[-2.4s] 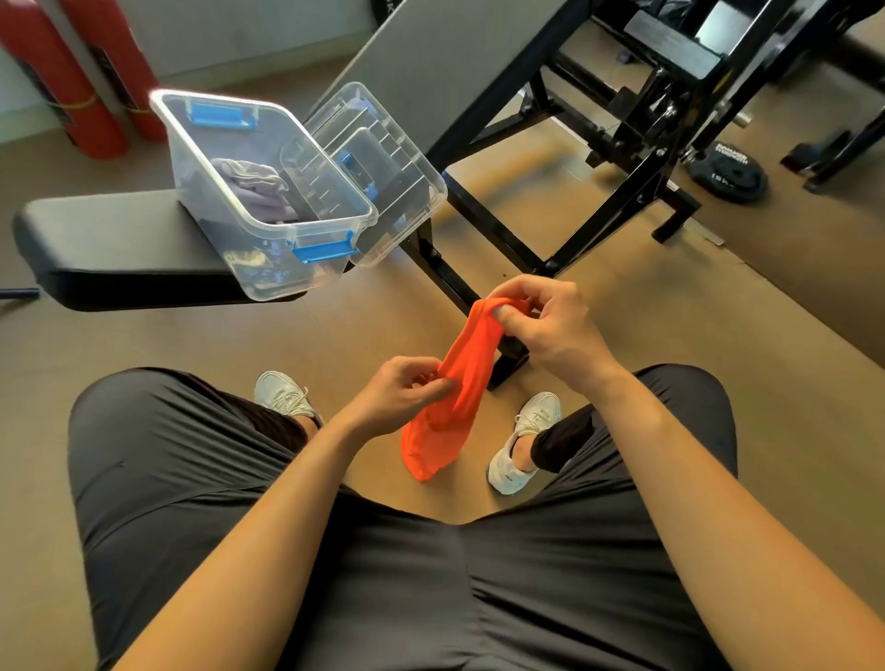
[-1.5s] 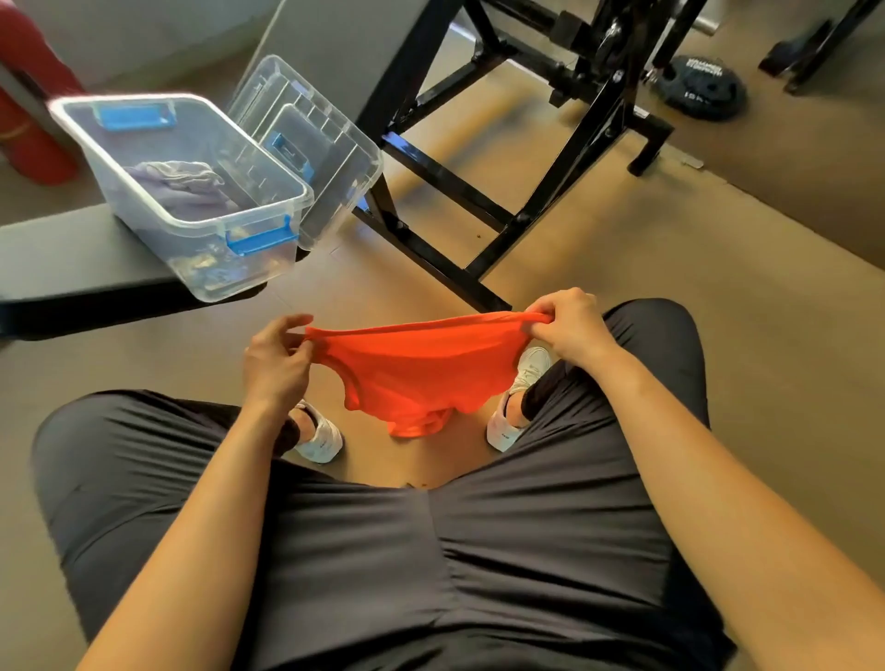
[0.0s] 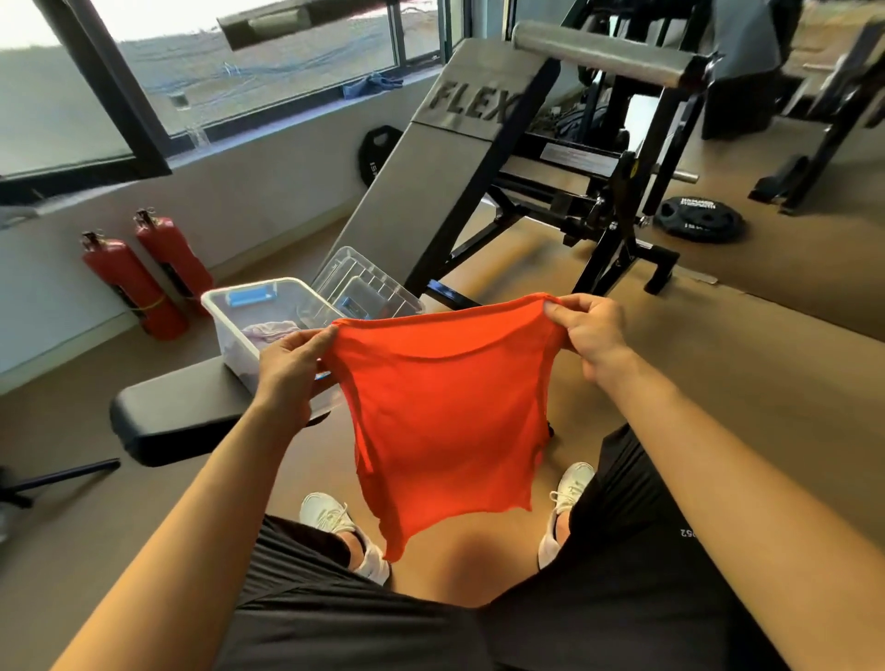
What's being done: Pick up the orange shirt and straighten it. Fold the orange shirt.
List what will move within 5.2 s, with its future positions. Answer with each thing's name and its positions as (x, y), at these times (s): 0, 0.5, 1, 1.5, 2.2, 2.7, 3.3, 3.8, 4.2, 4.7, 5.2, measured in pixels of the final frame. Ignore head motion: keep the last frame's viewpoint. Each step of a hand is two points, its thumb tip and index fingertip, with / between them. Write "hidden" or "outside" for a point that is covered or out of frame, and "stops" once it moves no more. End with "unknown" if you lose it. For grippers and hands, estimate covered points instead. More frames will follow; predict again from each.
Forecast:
orange shirt: (445, 408) (466, 420) (476, 440) (479, 418) (457, 411) (453, 418) (465, 421) (461, 401) (453, 373) (466, 407) (498, 421)
left hand: (336, 325)/(337, 332) (418, 340)/(418, 349) (460, 353)/(475, 369) (457, 417)/(443, 380) (428, 357)/(426, 359) (419, 360)/(417, 365) (480, 375)/(460, 359) (445, 350)/(451, 338) (419, 300)/(437, 299) (373, 340)/(379, 341) (439, 403)/(448, 406)
right hand: (544, 305)/(549, 308) (490, 319)/(493, 322) (468, 372)/(479, 360) (496, 333)/(489, 333) (508, 315)/(505, 313) (497, 329)/(494, 317) (473, 340)/(472, 326) (503, 351)/(502, 327) (460, 416)/(459, 386) (488, 403)/(496, 365) (505, 372)/(498, 343)

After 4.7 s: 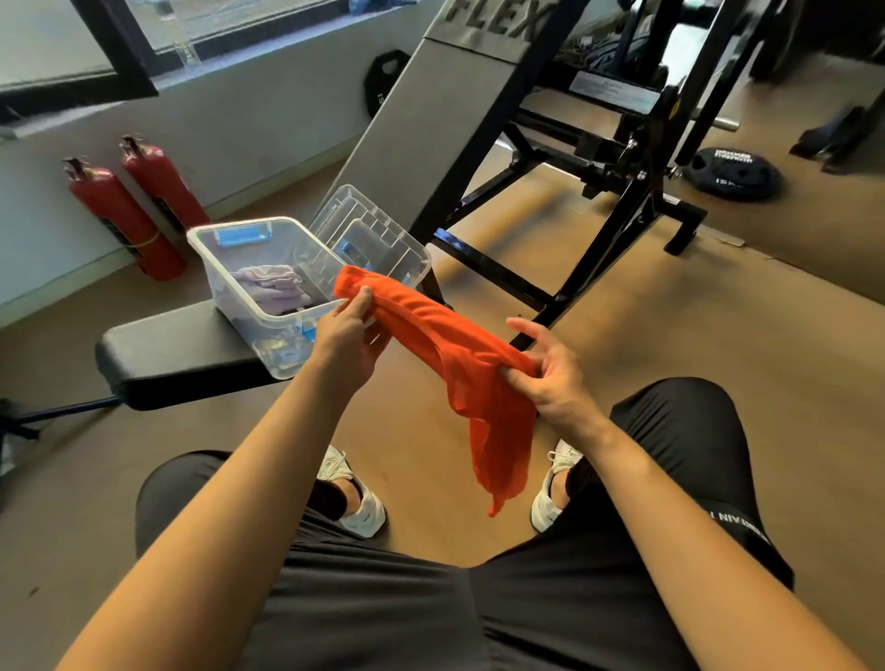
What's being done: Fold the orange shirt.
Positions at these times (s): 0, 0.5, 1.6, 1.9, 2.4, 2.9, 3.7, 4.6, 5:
orange shirt: (470, 367) (505, 384) (458, 405) (463, 377) (453, 400) (463, 419) (532, 377) (483, 416) (451, 426)
left hand: (372, 289)/(379, 291) (442, 361)/(451, 365) (445, 352)/(446, 351) (445, 338)/(440, 333) (445, 339)/(443, 326) (446, 370)/(443, 355) (476, 434)/(471, 422) (413, 412)/(406, 407) (414, 414)/(415, 415)
right hand: (495, 364)/(506, 323) (516, 332)/(511, 299) (490, 373)/(489, 340) (484, 347)/(478, 332) (462, 351)/(466, 324) (447, 366)/(446, 347) (578, 288)/(583, 273) (585, 358)/(576, 347) (507, 397)/(498, 366)

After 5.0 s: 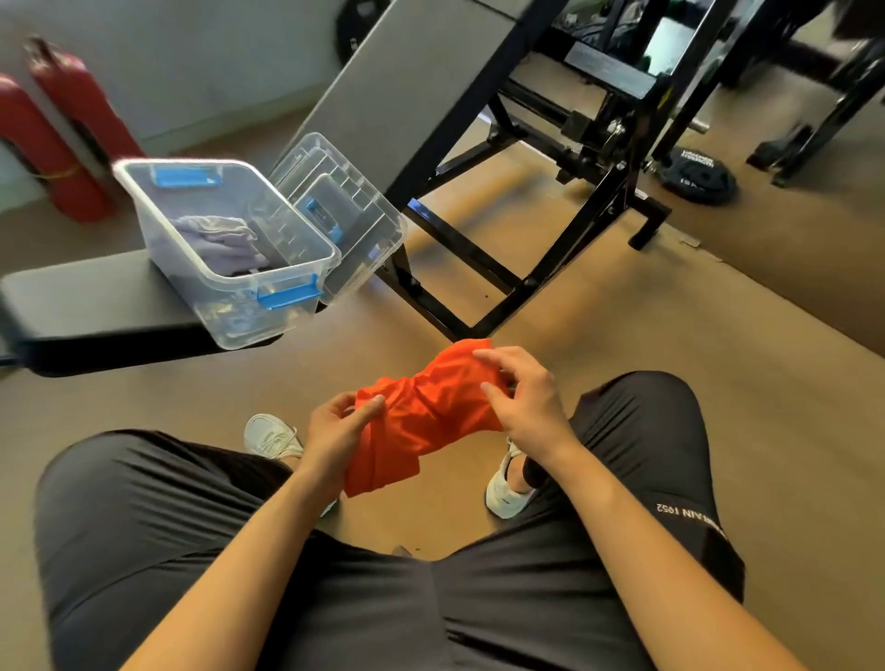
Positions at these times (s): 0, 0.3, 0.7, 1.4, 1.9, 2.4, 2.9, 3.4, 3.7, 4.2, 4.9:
orange shirt: (422, 411) (403, 437) (405, 418) (404, 454) (431, 425) (434, 431) (427, 456) (413, 436) (392, 416) (377, 395) (372, 400)
left hand: (382, 396)/(382, 397) (400, 388)/(400, 389) (415, 402)/(399, 385) (391, 406)/(406, 405) (418, 419)/(402, 381) (460, 458)/(433, 385) (441, 457)/(424, 402) (398, 417)/(398, 383) (378, 395)/(371, 372) (338, 393)/(349, 381) (373, 415)/(348, 374)
right hand: (484, 384)/(477, 351) (424, 435)/(414, 385) (424, 447)/(424, 385) (428, 451)/(417, 394) (449, 416)/(444, 376) (449, 414)/(448, 374) (431, 447)/(422, 399) (431, 401)/(426, 369) (406, 414)/(408, 361) (395, 408)/(395, 356) (381, 405)/(397, 381)

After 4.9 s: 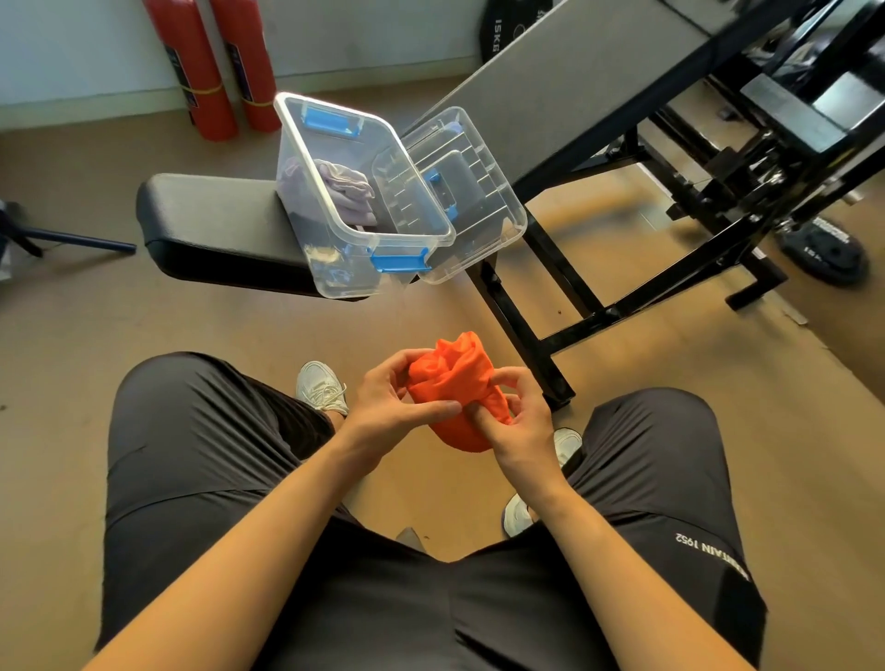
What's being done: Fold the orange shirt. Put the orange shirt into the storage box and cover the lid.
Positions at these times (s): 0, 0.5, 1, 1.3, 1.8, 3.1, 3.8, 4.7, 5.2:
orange shirt: (459, 390) (457, 400) (462, 395) (472, 296) (396, 163) (359, 223) (359, 224) (358, 236) (360, 235)
left hand: (461, 407)/(440, 356) (451, 391)/(447, 362) (448, 373)/(436, 345) (360, 236)/(353, 221) (368, 241)/(337, 198) (362, 269)/(332, 225) (362, 258)/(332, 212) (361, 254)/(329, 206) (362, 235)/(328, 194)
right hand: (467, 398)/(487, 379) (433, 416)/(466, 345) (447, 380)/(469, 348) (471, 272)/(496, 263) (389, 132)/(410, 117) (352, 253)/(337, 219) (358, 257)/(345, 200) (367, 236)/(358, 193) (490, 201)/(509, 178)

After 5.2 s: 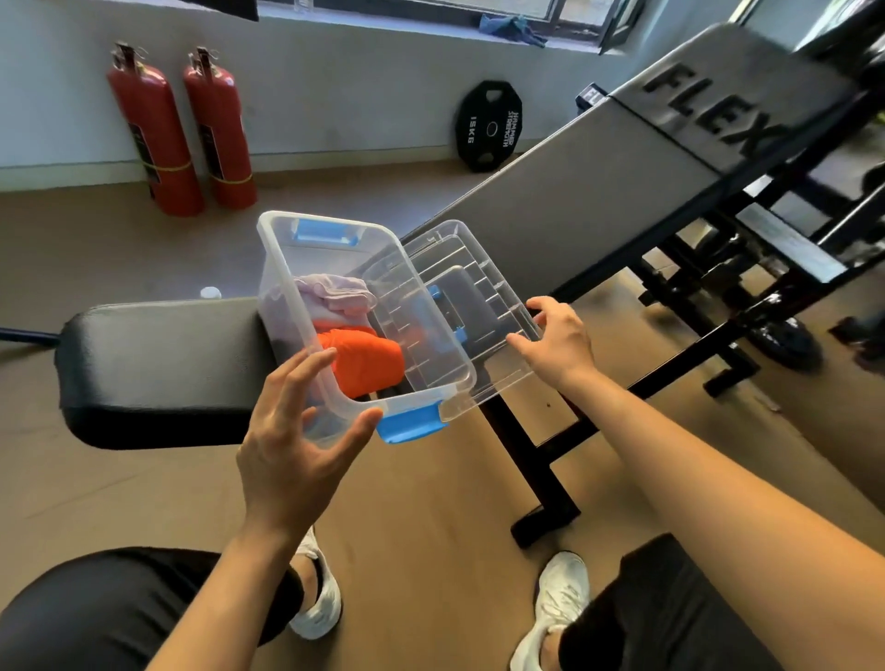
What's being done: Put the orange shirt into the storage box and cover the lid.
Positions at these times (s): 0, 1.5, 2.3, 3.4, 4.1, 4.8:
clear plastic lid with blue handle: (454, 313) (388, 303) (360, 305) (373, 304) (375, 316) (375, 316)
left hand: (375, 410)/(329, 349) (366, 413)/(310, 342) (357, 415)/(313, 340) (372, 407)/(324, 341) (335, 222)/(318, 190) (335, 229)/(326, 211)
right hand: (509, 333)/(527, 305) (377, 401)/(371, 359) (396, 440)/(392, 357) (417, 394)/(421, 360) (385, 375)/(395, 324) (386, 371)/(395, 322)

